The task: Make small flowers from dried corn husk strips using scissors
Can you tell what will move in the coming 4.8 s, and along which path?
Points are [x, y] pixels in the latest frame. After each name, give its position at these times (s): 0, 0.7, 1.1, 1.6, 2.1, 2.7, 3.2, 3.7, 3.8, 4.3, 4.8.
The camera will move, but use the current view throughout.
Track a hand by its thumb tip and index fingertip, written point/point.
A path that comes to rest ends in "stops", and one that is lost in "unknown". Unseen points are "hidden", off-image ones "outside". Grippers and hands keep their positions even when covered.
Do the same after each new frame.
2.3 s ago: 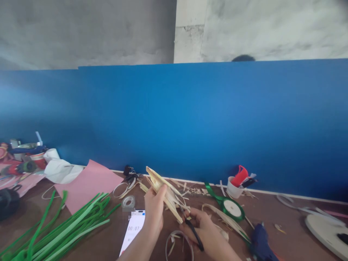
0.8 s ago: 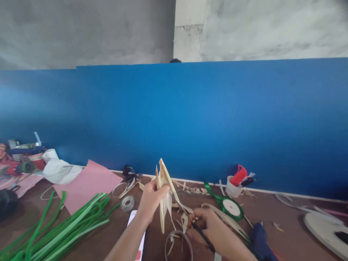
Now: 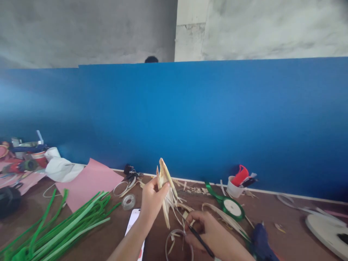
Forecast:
dried corn husk: [166, 188] [165, 188] [165, 188] [165, 189] [165, 189] [165, 190] [165, 191] [159, 185] [161, 186] [165, 189] [169, 191]
black-handled scissors: [192, 228] [193, 227] [192, 226] [192, 225] [191, 223] [190, 223] [190, 222] [200, 232] [204, 226] [198, 222] [198, 223]
left hand: [168, 184]/[169, 185] [168, 183]/[167, 183] [166, 181]/[166, 182] [166, 182]/[165, 180] [166, 182]/[163, 180] [167, 183]/[164, 183] [168, 184]/[166, 184] [163, 179]/[161, 179] [165, 180]/[164, 181] [170, 184]/[170, 186] [175, 188]/[175, 188]
right hand: [187, 240]/[188, 236] [186, 236]/[188, 232] [184, 236]/[187, 231] [189, 236]/[188, 229] [184, 235]/[188, 226] [187, 233]/[187, 225] [188, 232]/[188, 225] [204, 248]/[198, 239] [207, 243]/[203, 235] [197, 236]/[196, 232] [197, 237]/[196, 232]

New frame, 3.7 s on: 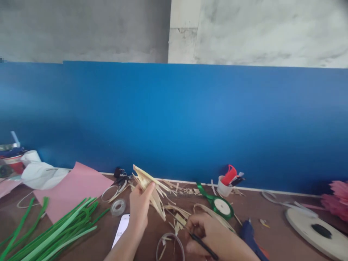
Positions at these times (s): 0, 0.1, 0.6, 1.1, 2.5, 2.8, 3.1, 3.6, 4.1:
dried corn husk: [150, 188] [152, 189] [157, 191] [160, 194] [162, 194] [168, 199] [166, 198] [170, 198] [160, 192]
black-handled scissors: [190, 233] [195, 227] [189, 224] [189, 224] hidden [185, 212] [186, 213] [188, 208] [193, 209]
left hand: [154, 181]/[152, 181] [156, 183]/[155, 184] [162, 187]/[162, 188] [166, 190]/[167, 190] [165, 190]/[165, 191] [171, 198]/[171, 199] [168, 194]/[167, 196] [173, 199]/[173, 197] [162, 190]/[163, 188]
right hand: [194, 250]/[188, 241] [198, 244]/[193, 236] [187, 238]/[187, 234] [187, 239]/[187, 234] unknown

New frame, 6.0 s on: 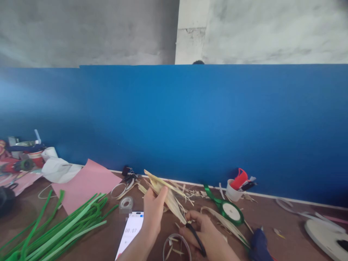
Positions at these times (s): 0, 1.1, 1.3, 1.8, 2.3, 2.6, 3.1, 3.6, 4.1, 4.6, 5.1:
black-handled scissors: [190, 227] [191, 227] [194, 229] [194, 233] [192, 233] [192, 233] [193, 233] [193, 233] [193, 231] stops
right hand: [175, 230]/[185, 228] [182, 236]/[186, 230] [190, 238]/[188, 232] [193, 245]/[191, 239] [188, 244]/[188, 239] [187, 245]/[188, 239] [188, 245]/[188, 239] [187, 243]/[189, 238] [187, 241]/[189, 234] stops

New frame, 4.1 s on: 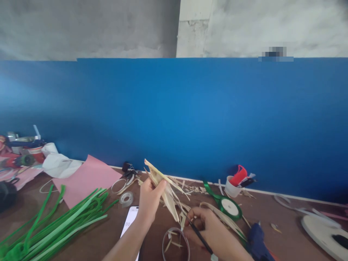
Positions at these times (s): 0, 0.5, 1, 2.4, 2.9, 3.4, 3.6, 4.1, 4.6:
dried corn husk: [163, 186] [164, 187] [166, 190] [166, 189] [164, 188] [166, 190] [167, 190] [168, 191] [163, 186]
black-handled scissors: [192, 225] [192, 224] [193, 224] [194, 224] [197, 222] [197, 222] [197, 222] [197, 222] [198, 214]
left hand: [166, 180]/[166, 178] [166, 180]/[165, 179] [167, 181]/[165, 180] [169, 182]/[167, 183] [169, 184]/[169, 182] [171, 185]/[171, 184] [172, 187]/[172, 185] [174, 189]/[173, 189] [168, 182]/[168, 180]
right hand: [186, 234]/[188, 228] [187, 233]/[189, 227] [186, 232]/[189, 226] [190, 233]/[191, 227] [196, 236]/[194, 231] [195, 235]/[194, 229] stops

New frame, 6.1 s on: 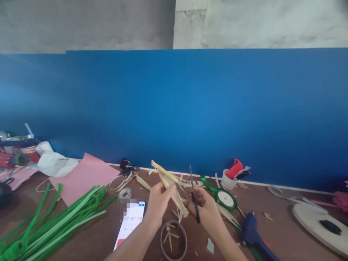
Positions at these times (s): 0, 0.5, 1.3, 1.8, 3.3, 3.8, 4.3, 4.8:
dried corn husk: [169, 185] [161, 179] [166, 182] [152, 174] [156, 175] stops
black-handled scissors: [194, 198] [197, 207] [196, 196] [188, 210] stops
left hand: [176, 186]/[176, 188] [167, 178]/[167, 182] [180, 190]/[179, 190] [167, 178]/[165, 180] [169, 176]/[168, 182] [168, 176]/[167, 186] [169, 177]/[166, 188] [170, 177]/[168, 185]
right hand: [187, 203]/[187, 194] [187, 212]/[189, 202] [184, 199]/[190, 192] [181, 221]/[184, 212] [177, 215]/[185, 213] [177, 216]/[186, 214] [178, 216]/[186, 214] [181, 219]/[186, 215]

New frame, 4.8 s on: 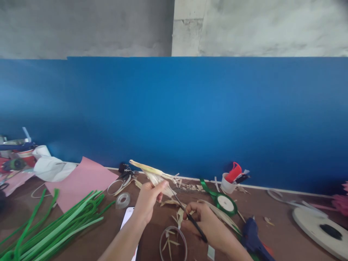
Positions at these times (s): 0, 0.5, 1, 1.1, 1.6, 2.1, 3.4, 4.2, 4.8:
dried corn husk: [156, 178] [158, 178] [160, 181] [160, 180] [163, 181] [157, 175] [157, 176] [155, 179] [154, 180]
black-handled scissors: [189, 215] [191, 219] [193, 222] [194, 223] [194, 224] [192, 222] [192, 222] [192, 219] [192, 219]
left hand: [168, 181]/[167, 189] [171, 186]/[168, 195] [173, 192]/[170, 198] [173, 193]/[170, 199] [173, 191]/[172, 200] [166, 182]/[158, 197] [166, 180]/[158, 197] [167, 179]/[164, 197] [166, 179]/[170, 186]
right hand: [180, 225]/[185, 221] [188, 229]/[188, 225] [191, 234]/[190, 229] [192, 234]/[190, 230] [196, 237]/[192, 231] [195, 239]/[191, 229] [194, 235]/[190, 229] [189, 230]/[189, 225] [189, 229]/[188, 224]

